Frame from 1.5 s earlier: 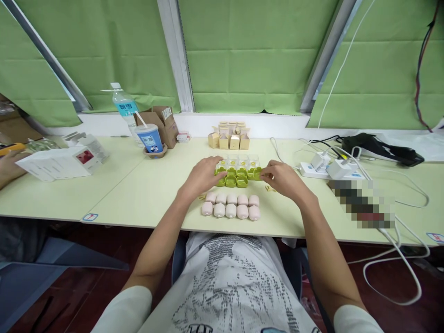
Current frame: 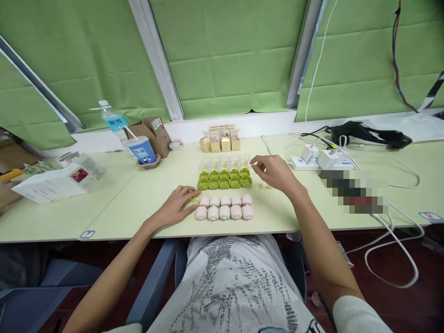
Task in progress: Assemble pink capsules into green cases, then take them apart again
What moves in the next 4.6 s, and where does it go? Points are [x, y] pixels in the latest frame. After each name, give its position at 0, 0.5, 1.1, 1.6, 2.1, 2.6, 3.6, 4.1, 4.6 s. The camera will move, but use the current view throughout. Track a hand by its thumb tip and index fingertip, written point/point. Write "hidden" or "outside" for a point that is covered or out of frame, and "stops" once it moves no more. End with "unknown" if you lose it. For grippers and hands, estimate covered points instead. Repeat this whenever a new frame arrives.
bunch of small yellow sticks: [194, 200] [187, 200] [191, 184] [233, 183] [270, 183] [259, 183] [268, 186] stops
left hand: [198, 204]/[202, 194] [192, 201]/[189, 205] [197, 183]/[193, 189] [278, 169]/[275, 174] [275, 176]/[273, 181] [196, 186]/[197, 190] [221, 228]/[220, 191] [221, 215]/[225, 195] [224, 218]/[224, 191]
right hand: [255, 165]/[250, 166] [255, 166]/[250, 168] [273, 161]/[268, 162] [292, 150]/[285, 151] [284, 172]/[281, 171] [258, 185]/[259, 181] [230, 221]/[227, 191] [227, 214]/[224, 193] [226, 210]/[225, 190]

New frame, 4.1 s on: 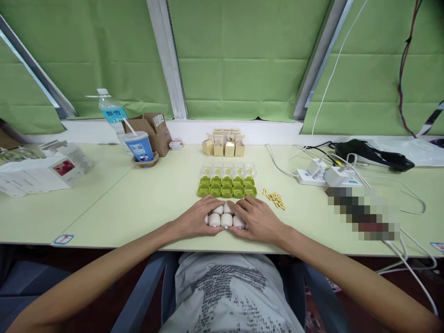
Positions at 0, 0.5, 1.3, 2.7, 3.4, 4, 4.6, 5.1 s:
left hand: [223, 228]/[228, 206] [226, 231]/[228, 201] [211, 221]/[209, 212] [211, 219]/[213, 210] [220, 229]/[227, 199] [223, 232]/[228, 199] [225, 227]/[227, 201] [226, 237]/[229, 200]
right hand: [229, 227]/[227, 203] [228, 223]/[228, 200] [246, 223]/[242, 215] [243, 218]/[242, 212] [225, 223]/[223, 203] [227, 225]/[231, 199] [223, 223]/[228, 199] [225, 227]/[228, 202]

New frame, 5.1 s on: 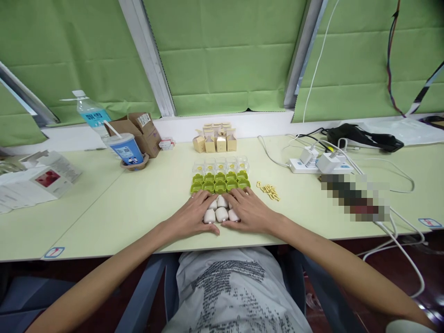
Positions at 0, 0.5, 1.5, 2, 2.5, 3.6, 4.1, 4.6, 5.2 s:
bunch of pink capsules: [221, 210] [219, 211] [217, 211] [210, 211] [210, 211] [210, 211] [217, 213] [217, 213] [209, 211]
left hand: [222, 234]/[222, 197] [220, 231]/[219, 196] [206, 222]/[208, 206] [203, 224]/[203, 198] [202, 224]/[200, 213] stops
right hand: [220, 224]/[222, 198] [217, 226]/[219, 194] [221, 221]/[223, 209] [209, 224]/[210, 203] [211, 224]/[206, 210] [209, 224]/[205, 209] [211, 204]/[209, 203] [213, 203]/[208, 202] [209, 223]/[214, 210]

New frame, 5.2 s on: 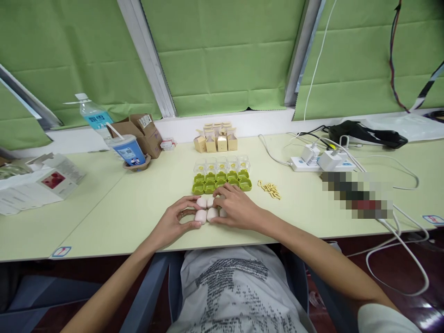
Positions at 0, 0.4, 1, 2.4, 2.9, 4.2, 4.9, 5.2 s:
bunch of pink capsules: [211, 210] [212, 210] [227, 208] [228, 209] [229, 209] [233, 211] stops
left hand: [203, 223]/[201, 212] [204, 224]/[201, 203] [227, 223]/[225, 211] [226, 224]/[227, 208] [234, 227]/[233, 203] [233, 225]/[232, 205] [237, 223]/[239, 204] [240, 223]/[243, 201]
right hand: [211, 222]/[216, 209] [213, 216]/[216, 205] [237, 224]/[234, 209] [235, 224]/[230, 209] [246, 224]/[246, 204] [246, 222]/[247, 209] [247, 223]/[241, 206] [239, 227]/[239, 209]

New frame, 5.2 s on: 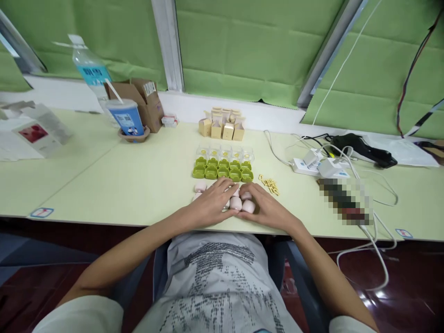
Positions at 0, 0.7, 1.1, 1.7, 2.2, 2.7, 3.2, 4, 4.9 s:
green plastic case: [198, 172] [198, 172] [198, 172] [198, 172] [198, 172] [200, 173] [198, 151] [230, 172] [228, 174]
bunch of pink capsules: [232, 201] [234, 199] [236, 197] [233, 201] [223, 198] stops
small yellow stick: hidden hidden hidden hidden [295, 170] [279, 184] [274, 162] [235, 171] hidden
left hand: [238, 212]/[244, 191] [238, 214]/[244, 197] [238, 211]/[242, 199] [237, 213]/[241, 192] [195, 152]/[193, 154] [191, 175]/[195, 174] [195, 159]/[193, 159] [229, 184]/[236, 159] [231, 188]/[235, 158]
right hand: [237, 215]/[239, 199] [246, 213]/[247, 194] [252, 208]/[246, 202] [249, 210]/[245, 202] [281, 178]/[282, 177] [282, 194]/[275, 186] [270, 166]/[265, 162] [236, 175]/[231, 182] [235, 177]/[228, 182]

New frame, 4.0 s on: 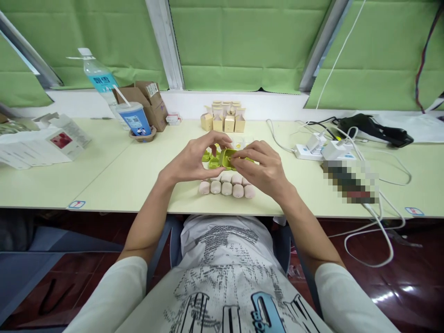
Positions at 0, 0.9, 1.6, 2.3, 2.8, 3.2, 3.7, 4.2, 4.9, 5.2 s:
green plastic case: [228, 158] [227, 160] [237, 156] [240, 157] [228, 150] [197, 146] [188, 146] [192, 153] [202, 157] [203, 156]
green plastic case: [206, 157] [206, 157] [206, 157] [206, 157] [206, 157] [206, 157] [200, 156] [200, 167] stops
left hand: [228, 169]/[233, 145] [230, 173]/[232, 144] [233, 166]/[238, 145] [235, 153]/[230, 159] [221, 142]/[218, 148] [195, 138]/[194, 143] [185, 138]/[184, 144] [191, 146]/[191, 150] [205, 154]/[203, 152] [205, 155]/[203, 155]
right hand: [234, 161]/[230, 167] [234, 162]/[228, 167] [233, 158]/[233, 150] [237, 157]/[234, 150] [241, 149]/[236, 141] [236, 156]/[232, 158] [205, 159]/[197, 162] [214, 137]/[208, 141] [263, 140]/[255, 140] [262, 141]/[254, 143]

